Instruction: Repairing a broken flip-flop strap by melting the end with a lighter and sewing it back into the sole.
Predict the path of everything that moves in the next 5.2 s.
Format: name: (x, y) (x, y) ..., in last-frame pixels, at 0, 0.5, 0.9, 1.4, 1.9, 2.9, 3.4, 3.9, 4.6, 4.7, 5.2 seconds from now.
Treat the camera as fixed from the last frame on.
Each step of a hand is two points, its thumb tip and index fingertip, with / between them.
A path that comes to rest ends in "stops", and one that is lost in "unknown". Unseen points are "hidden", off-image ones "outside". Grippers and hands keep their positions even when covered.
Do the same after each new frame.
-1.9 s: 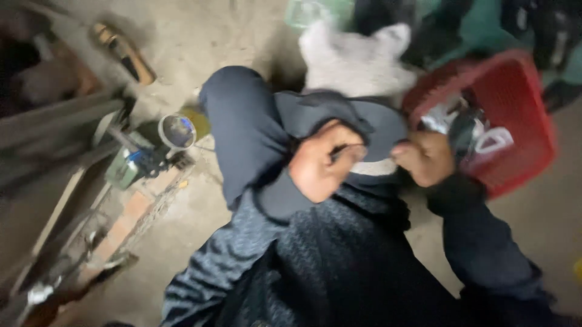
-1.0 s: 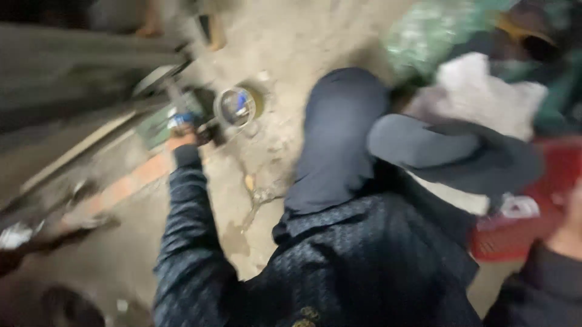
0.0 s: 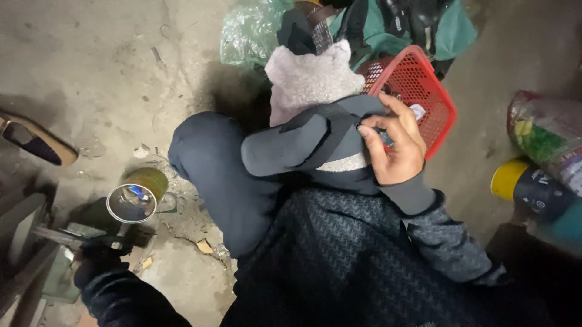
dark gray flip-flop: (316, 136) (325, 135) (339, 135) (375, 126) (383, 133) (363, 132) (362, 125) (352, 127) (360, 133) stops
blue lighter: (125, 250) (142, 245) (264, 196) (410, 153) (446, 144) (435, 143) (430, 143) (425, 156) (449, 171) (453, 171) (436, 193)
left hand: (134, 219)/(138, 220) (132, 241)/(142, 245) (248, 198)/(241, 177) (352, 145)/(359, 161) (378, 142)/(374, 165) (372, 138)/(366, 152) (388, 145)/(368, 148) (384, 157)/(381, 136) (384, 165)/(385, 137) (387, 166)/(386, 135) (375, 171)/(365, 149)
right hand: (365, 126)/(368, 124) (379, 145)/(381, 140) (387, 142)/(386, 136) (407, 143)/(407, 142) (411, 157)/(413, 154) (426, 134)/(415, 135) (487, 238)/(469, 236) (574, 176)/(577, 138) (414, 112)/(391, 109) (414, 116)/(388, 116) (390, 140)/(381, 128)

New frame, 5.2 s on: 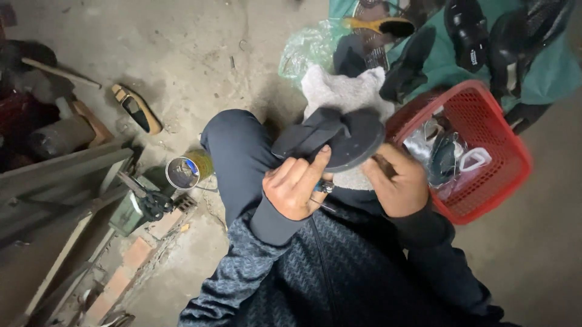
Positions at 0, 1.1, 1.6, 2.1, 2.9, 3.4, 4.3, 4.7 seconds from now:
dark gray flip-flop: (329, 140) (340, 134) (327, 138) (328, 139) (352, 113) (342, 122) (346, 187) (342, 209)
blue lighter: (322, 187) (292, 159) (322, 151) (323, 153) (254, 157) (254, 163) (252, 218) (257, 232)
left hand: (330, 176)/(328, 154) (322, 157)/(303, 141) (322, 143)/(328, 166) (314, 146)/(316, 175) (274, 151)/(262, 137) (278, 160)/(272, 146) (274, 215)/(268, 191) (277, 231)/(277, 211)
right hand: (365, 154)/(358, 141) (369, 154)/(360, 153) (346, 171)/(342, 168) (342, 174)/(340, 173) (406, 134)/(402, 135) (406, 138)/(401, 139) (408, 172)/(402, 155) (408, 188)/(404, 182)

